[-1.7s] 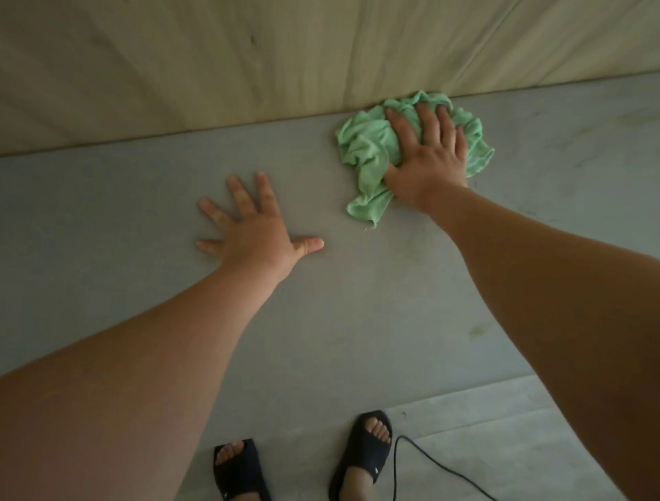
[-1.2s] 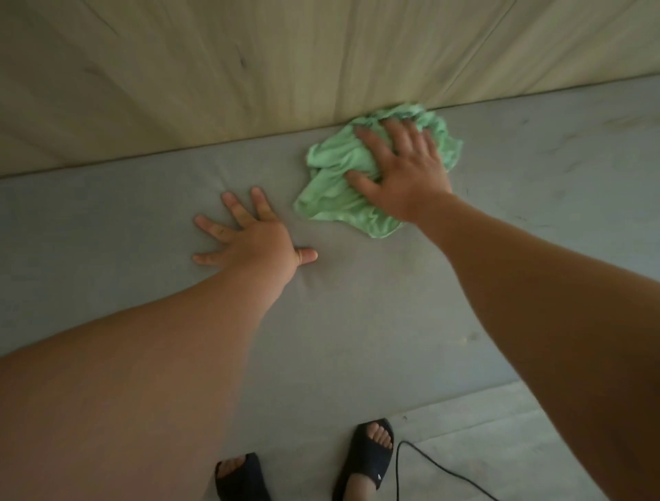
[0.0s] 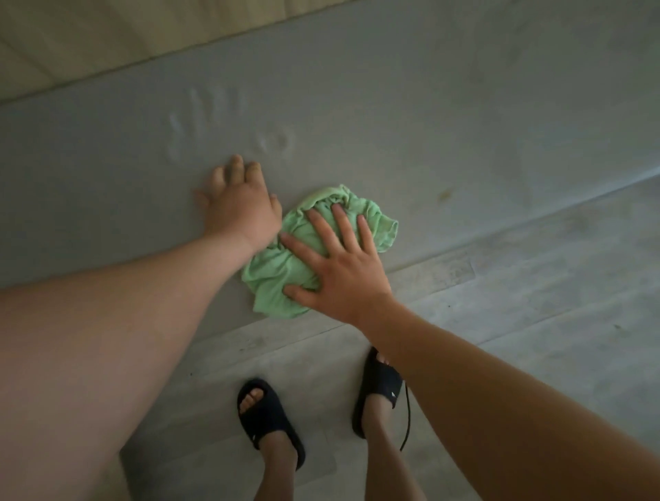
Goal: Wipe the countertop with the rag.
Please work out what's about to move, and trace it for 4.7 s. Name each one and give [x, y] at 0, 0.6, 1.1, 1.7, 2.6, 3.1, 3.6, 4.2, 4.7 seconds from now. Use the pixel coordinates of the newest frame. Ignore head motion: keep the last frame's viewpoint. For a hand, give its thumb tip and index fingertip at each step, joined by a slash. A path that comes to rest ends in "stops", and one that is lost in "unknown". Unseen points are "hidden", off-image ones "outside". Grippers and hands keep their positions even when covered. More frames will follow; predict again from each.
light green rag: [315, 246] [427, 174] [415, 72] [418, 23] [501, 15] [517, 170] [443, 79] [484, 135] [531, 170]
left hand: [270, 196]/[248, 167] [330, 163]/[311, 145] [369, 81]/[317, 33] [364, 50]/[352, 33] [434, 77]/[395, 37] [427, 87]/[407, 67] [305, 158]/[299, 140] [364, 144]/[358, 127] [486, 160]/[463, 150]
right hand: [290, 287]/[289, 234] [388, 165]/[435, 125] [366, 76]/[405, 25] [372, 30]/outside [466, 22]/outside [501, 202]/[489, 154] [398, 87]/[428, 39] [456, 162]/[457, 115] [511, 197]/[503, 149]

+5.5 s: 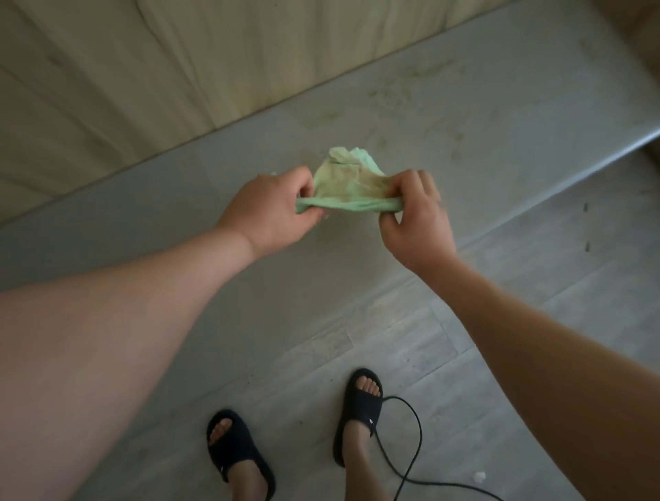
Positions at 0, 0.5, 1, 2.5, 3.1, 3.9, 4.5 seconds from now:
light green rag: [350, 186] [339, 258] [385, 204] [302, 120] [330, 219] [476, 154] [415, 101]
left hand: [327, 209]/[305, 201] [293, 262]/[296, 259] [276, 218]/[269, 203] [294, 218]/[253, 160] [273, 213]/[252, 158] [357, 161]/[332, 135] [346, 144]/[324, 131]
right hand: [390, 214]/[394, 198] [315, 271]/[328, 241] [341, 205]/[382, 176] [260, 128]/[289, 101] [304, 252]/[300, 222] [433, 154]/[464, 132] [396, 120]/[415, 69]

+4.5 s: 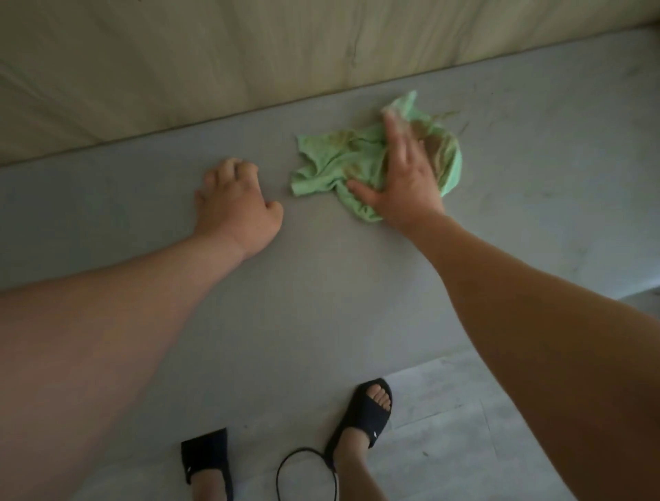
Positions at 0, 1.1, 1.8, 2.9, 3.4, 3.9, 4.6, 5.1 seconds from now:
light green rag: [382, 162] [484, 98] [498, 94] [452, 267] [551, 285] [553, 182] [564, 88] [550, 79]
left hand: [270, 203]/[248, 176] [377, 206]/[334, 122] [372, 208]/[330, 127] [378, 217]/[370, 158] [450, 229]/[440, 192] [467, 187]/[451, 119] [489, 179]/[457, 85] [483, 179]/[455, 84]
right hand: [349, 183]/[392, 118] [444, 111]/[482, 72] [459, 105]/[495, 72] [399, 291]/[431, 244] [511, 300]/[558, 259] [498, 172]/[566, 150] [505, 97]/[563, 55] [510, 89]/[530, 54]

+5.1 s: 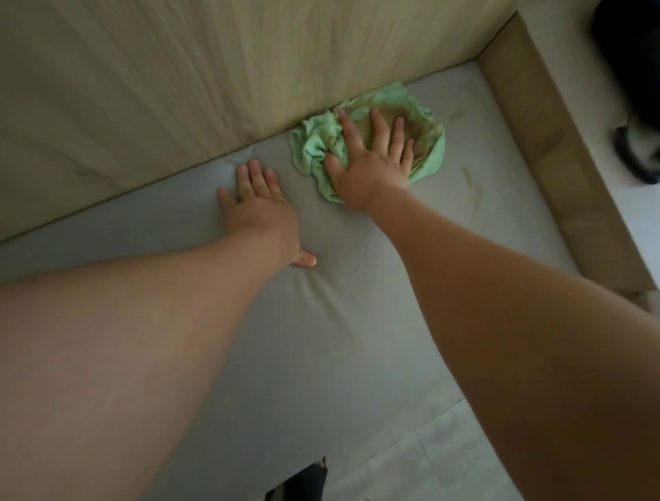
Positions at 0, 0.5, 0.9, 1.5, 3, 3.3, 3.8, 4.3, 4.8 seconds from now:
light green rag: [366, 139] [338, 149] [408, 120] [446, 99] [457, 266] [458, 202] [451, 110] [382, 134] [347, 330]
left hand: [315, 261]/[260, 162] [313, 264]/[263, 163] [386, 230]/[337, 134] [379, 227]/[331, 138] [376, 261]/[351, 207] [371, 263]/[327, 196] [363, 261]/[325, 194] [333, 254]/[294, 204] [249, 367]/[214, 333]
right hand: [325, 157]/[342, 113] [320, 183]/[309, 137] [381, 153]/[392, 94] [428, 112]/[453, 65] [417, 281]/[454, 229] [420, 211]/[468, 166] [408, 120]/[456, 71] [370, 147]/[372, 116] [355, 359]/[329, 317]

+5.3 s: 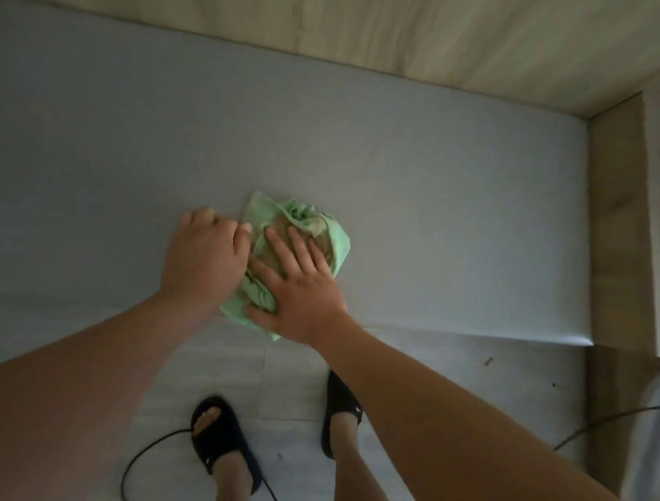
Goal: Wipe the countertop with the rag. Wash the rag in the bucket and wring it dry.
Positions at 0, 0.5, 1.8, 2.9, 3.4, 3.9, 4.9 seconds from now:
light green rag: [289, 258] [237, 183] hidden hidden hidden hidden hidden
left hand: [239, 231]/[222, 252] [102, 297]/[96, 277] unknown
right hand: [249, 308]/[249, 255] [192, 207]/[214, 161] unknown

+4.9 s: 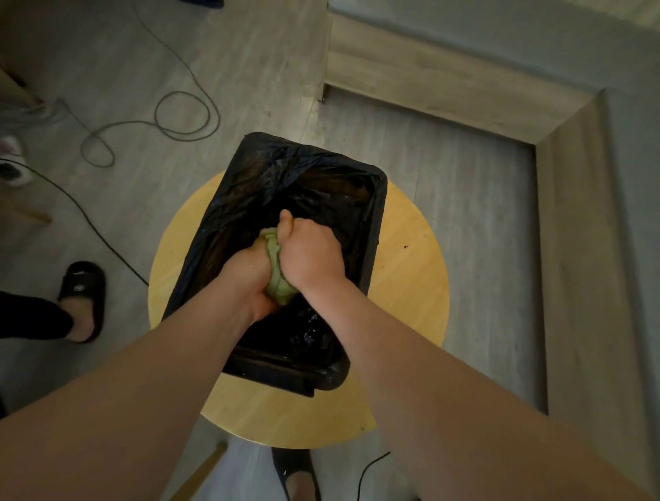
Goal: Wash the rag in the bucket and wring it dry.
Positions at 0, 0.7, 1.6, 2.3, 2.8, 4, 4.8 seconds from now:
light green rag: [277, 269] [260, 256] [261, 275] [268, 260] [289, 255] [291, 280] [288, 240]
left hand: [275, 229]/[300, 243] [265, 249]/[272, 253] [260, 245]/[281, 253] [254, 248]/[280, 253] [273, 216]/[297, 232] [274, 222]/[298, 225] [280, 226]/[310, 229]
right hand: [285, 208]/[285, 243] [256, 253]/[268, 289] [261, 233]/[259, 273] [271, 257]/[280, 262] [303, 215]/[293, 216] [283, 176]/[289, 227] [279, 285]/[278, 199]

